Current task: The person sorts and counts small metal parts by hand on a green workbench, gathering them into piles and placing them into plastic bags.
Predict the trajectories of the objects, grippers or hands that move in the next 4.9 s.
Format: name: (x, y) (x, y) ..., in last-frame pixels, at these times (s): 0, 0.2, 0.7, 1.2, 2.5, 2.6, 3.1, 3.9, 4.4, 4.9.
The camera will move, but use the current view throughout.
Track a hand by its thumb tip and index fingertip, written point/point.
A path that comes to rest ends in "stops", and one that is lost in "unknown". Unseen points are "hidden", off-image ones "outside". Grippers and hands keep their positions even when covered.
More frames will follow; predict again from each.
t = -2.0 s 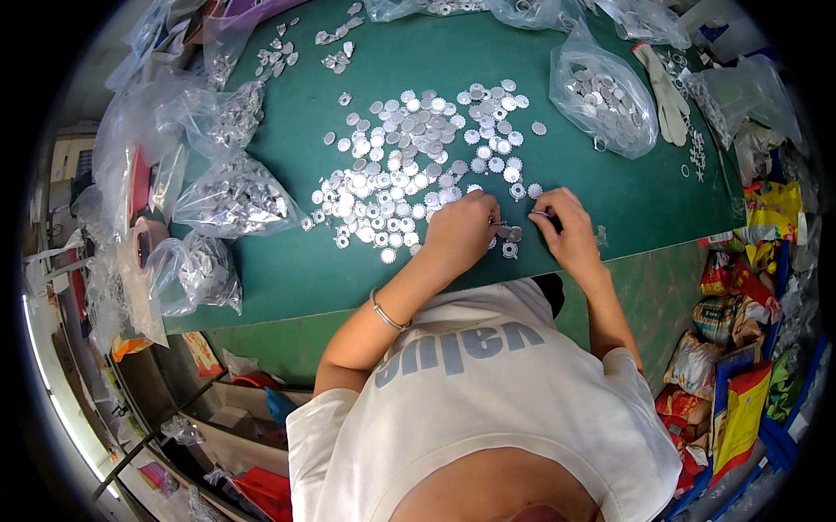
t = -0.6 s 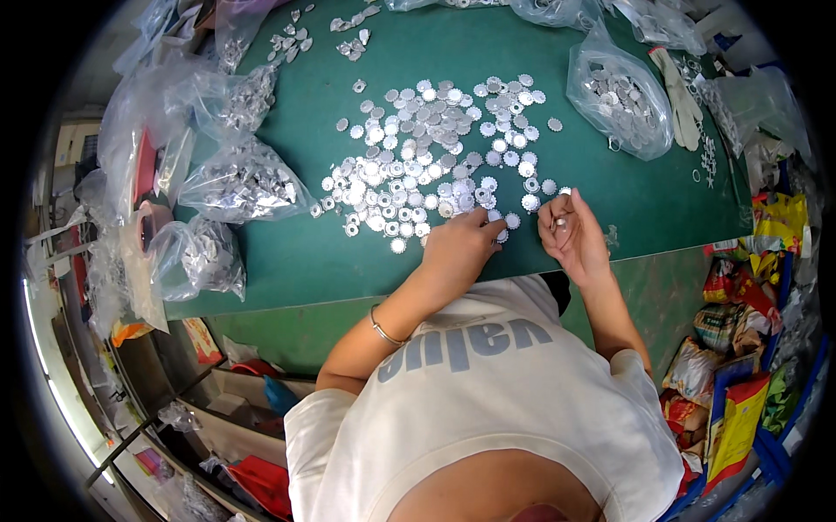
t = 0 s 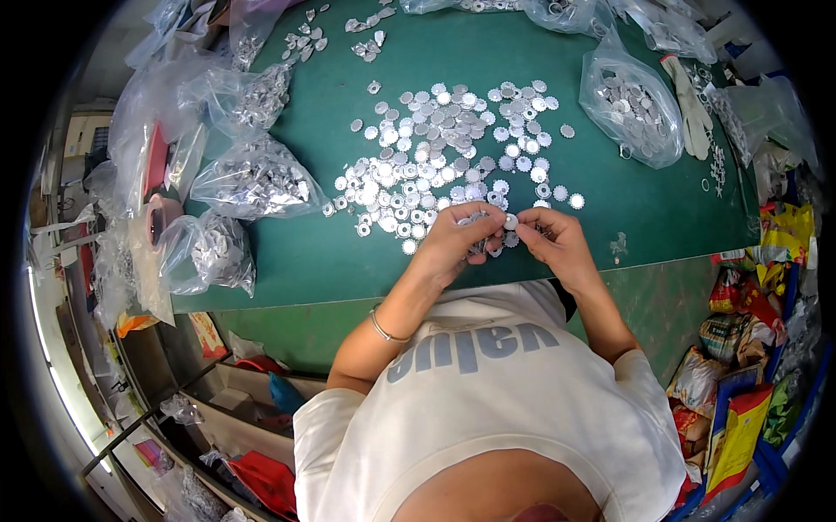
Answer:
handful of silver metal discs: (475, 224) (476, 223) (471, 237) (484, 242) (475, 253) (469, 253) (477, 217) (497, 164) (430, 27) (445, 9)
small stack of silver metal discs: (547, 231) (547, 230) (578, 227) (562, 239) (565, 193) (558, 189) (538, 186) hidden hidden hidden
left hand: (499, 218)/(503, 220) (499, 216)/(501, 216) (487, 236)/(487, 221) (491, 245)/(488, 231) (495, 243)/(496, 243) (479, 226)/(490, 238) (454, 186)/(485, 179) (441, 167)/(448, 126) (399, 161)/(408, 139) (408, 159)/(418, 140)
right hand: (518, 228)/(512, 223) (521, 225)/(521, 219) (549, 215)/(551, 212) (537, 233)/(539, 220) (541, 186)/(547, 165) (541, 184)/(545, 163) (555, 169)/(531, 159) (508, 134)/(496, 128) (434, 5)/(424, 4) outside

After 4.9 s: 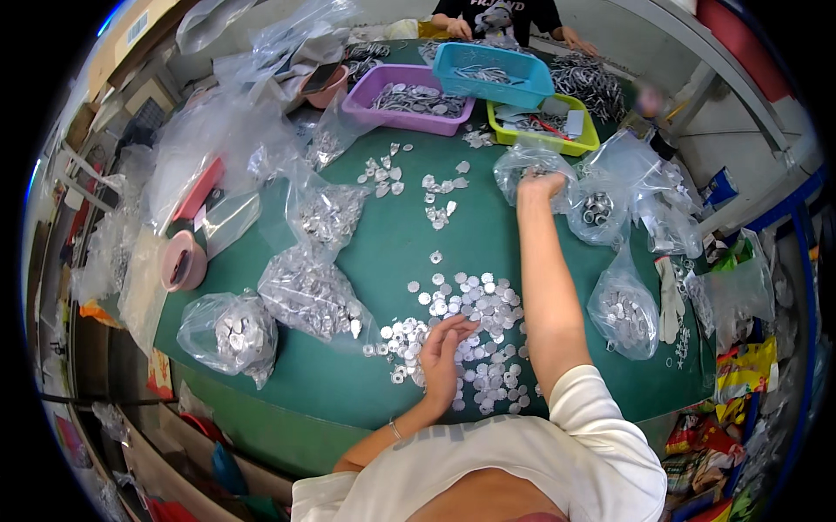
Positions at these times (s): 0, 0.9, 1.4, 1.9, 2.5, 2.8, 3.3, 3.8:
handful of silver metal discs: (507, 200) (533, 177) (533, 177) (533, 177) hidden hidden hidden hidden
left hand: (452, 331)/(462, 318) (461, 332)/(468, 321) (453, 329)/(455, 317) (449, 371)/(459, 349) (450, 363)/(450, 350) (427, 356)/(430, 348) (436, 377)/(437, 362) (415, 371)/(415, 360)
right hand: (553, 160)/(549, 153) (428, 203)/(438, 197) (516, 172)/(514, 167) (489, 375)/(479, 346) (496, 360)/(494, 347) (467, 361)/(463, 343) (466, 365)/(455, 351) (472, 366)/(471, 358)

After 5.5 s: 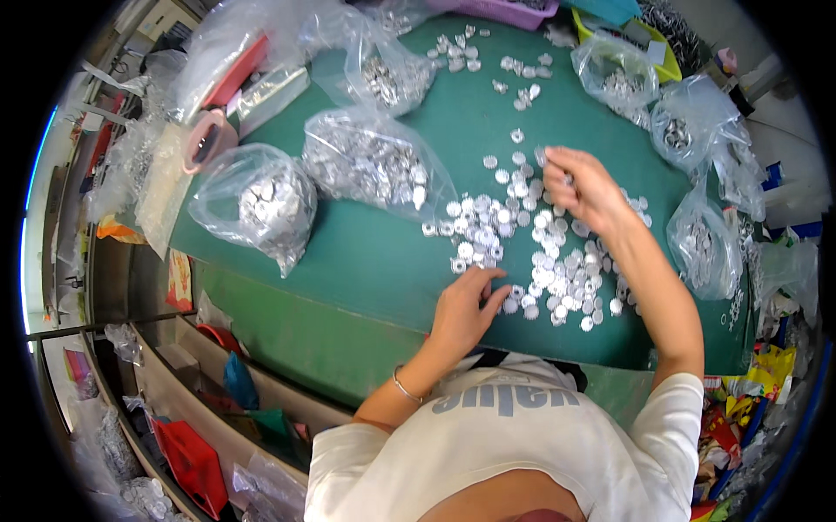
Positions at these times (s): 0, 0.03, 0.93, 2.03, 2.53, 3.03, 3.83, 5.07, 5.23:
handful of silver metal discs: hidden hidden hidden hidden (457, 267) (450, 270) (468, 239) (427, 259) (424, 260)
small bunch of silver metal discs: (568, 179) (564, 158) hidden hidden (552, 230) (540, 217) (557, 217) hidden hidden
left hand: (505, 290)/(501, 276) (503, 289)/(499, 276) (474, 261)/(471, 244) (482, 252)/(477, 237) (454, 245)/(470, 248) (469, 254)/(475, 246) (476, 243)/(468, 233) (443, 242)/(435, 232) (438, 236)/(422, 230)
right hand: (547, 153)/(560, 171) (546, 130)/(557, 146) (529, 255)/(524, 230) (507, 239)/(516, 228) (540, 207)/(537, 216) (517, 219)/(514, 217) (540, 195)/(531, 196) (480, 226)/(476, 211) (483, 227)/(484, 217)

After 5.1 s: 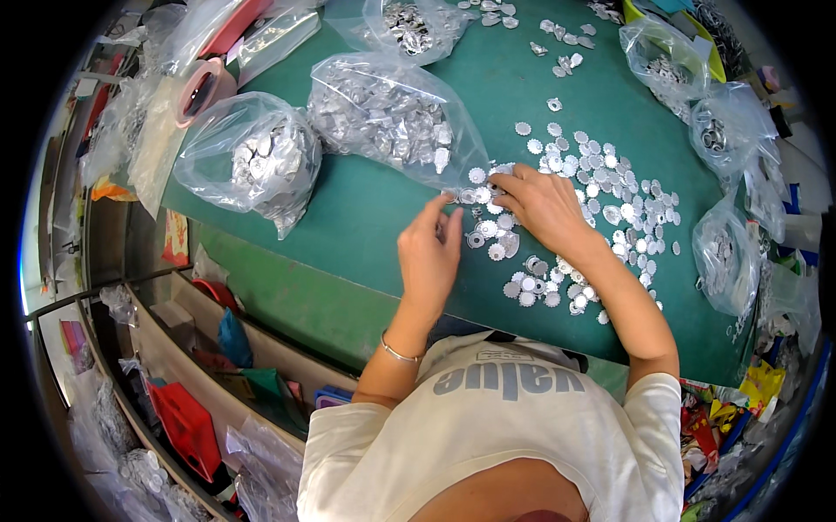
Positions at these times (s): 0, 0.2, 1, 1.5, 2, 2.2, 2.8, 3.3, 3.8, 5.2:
handful of silver metal discs: (441, 231) (438, 232) (422, 238) (431, 238) (450, 254) (456, 252) (434, 258) (439, 264) (434, 269) (516, 284)
small bunch of silver metal discs: hidden hidden (511, 177) (521, 193) (531, 209) (523, 215) (500, 231) hidden hidden (626, 275)
left hand: (461, 213)/(453, 201) (456, 205)/(438, 197) (418, 207)/(427, 202) (454, 220)/(459, 213) (469, 247)/(459, 230) (471, 250)/(462, 238) (422, 229)/(444, 226) (440, 232)/(456, 226) (427, 235)/(437, 227) (525, 251)/(548, 255)
right hand: (503, 198)/(501, 182) (506, 200)/(508, 189) (487, 188)/(492, 187) (491, 210)/(484, 195) (508, 216)/(502, 208) (502, 236)/(503, 218) (491, 235)/(502, 225) (488, 250)/(489, 238) (480, 246)/(484, 234) (603, 265)/(603, 253)

